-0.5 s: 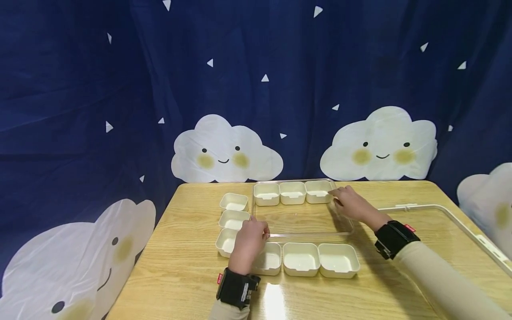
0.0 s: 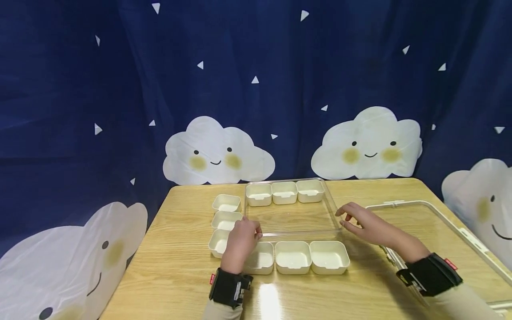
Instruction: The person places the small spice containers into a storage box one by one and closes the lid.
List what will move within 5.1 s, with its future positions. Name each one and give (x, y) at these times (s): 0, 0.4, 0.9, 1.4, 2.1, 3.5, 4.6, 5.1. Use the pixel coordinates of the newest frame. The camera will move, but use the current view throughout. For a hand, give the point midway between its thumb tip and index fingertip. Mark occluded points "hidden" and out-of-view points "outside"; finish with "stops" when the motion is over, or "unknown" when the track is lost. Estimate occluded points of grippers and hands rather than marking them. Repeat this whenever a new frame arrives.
small white spice container: (330, 257) (330, 257) (331, 255) (331, 255) (336, 244) (291, 212) (267, 212) (267, 217)
right hand: (340, 220) (341, 259) (343, 259) (344, 260) (352, 252) (304, 219) (280, 219) (279, 222)

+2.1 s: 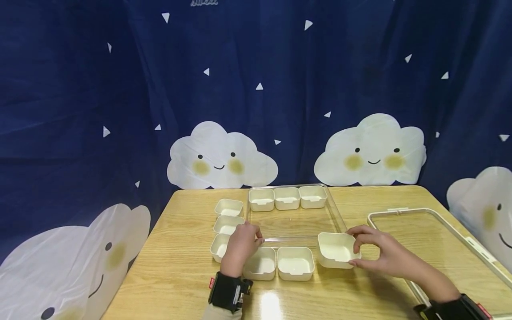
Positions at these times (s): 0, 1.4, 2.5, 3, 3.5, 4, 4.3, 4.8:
small white spice container: (338, 250) (294, 217) (270, 217) (270, 222) (270, 222) (269, 221) (268, 219) (265, 218)
right hand: (355, 258) (307, 224) (282, 223) (281, 227) (281, 222) (280, 227) stops

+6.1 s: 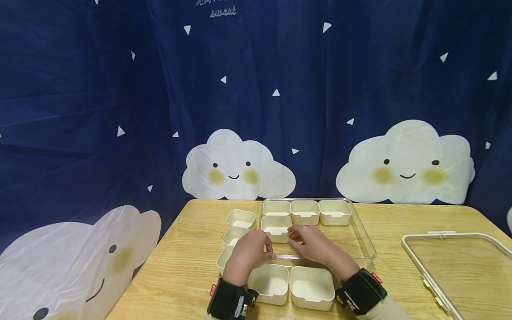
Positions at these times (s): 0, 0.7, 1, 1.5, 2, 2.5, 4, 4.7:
small white spice container: (312, 287) (312, 287) (312, 287) (312, 287) (312, 287) (312, 287) (313, 285) (314, 272)
right hand: (291, 237) (291, 238) (290, 237) (292, 236) (305, 235) (323, 261) (333, 289) (337, 277)

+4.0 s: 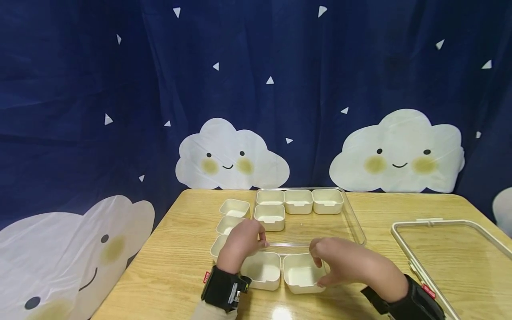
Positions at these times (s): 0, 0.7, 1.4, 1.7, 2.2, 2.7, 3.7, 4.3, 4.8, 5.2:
small white spice container: (304, 273) (306, 261) (306, 228) (305, 229) (304, 229) (302, 228) (301, 224) stops
right hand: (323, 277) (328, 265) (324, 238) (321, 236) (320, 234) (317, 233) (315, 227) stops

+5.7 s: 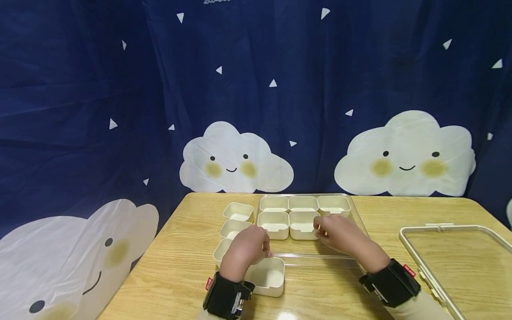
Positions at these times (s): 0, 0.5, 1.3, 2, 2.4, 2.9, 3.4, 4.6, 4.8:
small white spice container: (266, 276) (266, 276) (266, 276) (278, 277) (288, 283) (289, 284) (292, 283) (331, 237) (338, 234)
right hand: (320, 231) (318, 231) (289, 267) (301, 285) (309, 290) (309, 290) (310, 287) (346, 246) (352, 241)

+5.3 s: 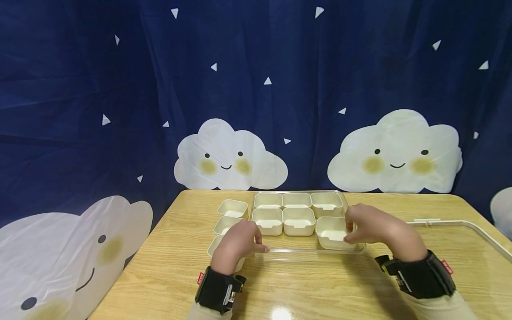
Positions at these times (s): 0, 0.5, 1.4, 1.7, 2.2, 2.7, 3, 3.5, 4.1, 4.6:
small white spice container: (335, 233) (336, 236) (333, 231) (331, 228) (331, 225) stops
right hand: (349, 238) (350, 241) (348, 238) (346, 234) (347, 230) (347, 229) (347, 227) stops

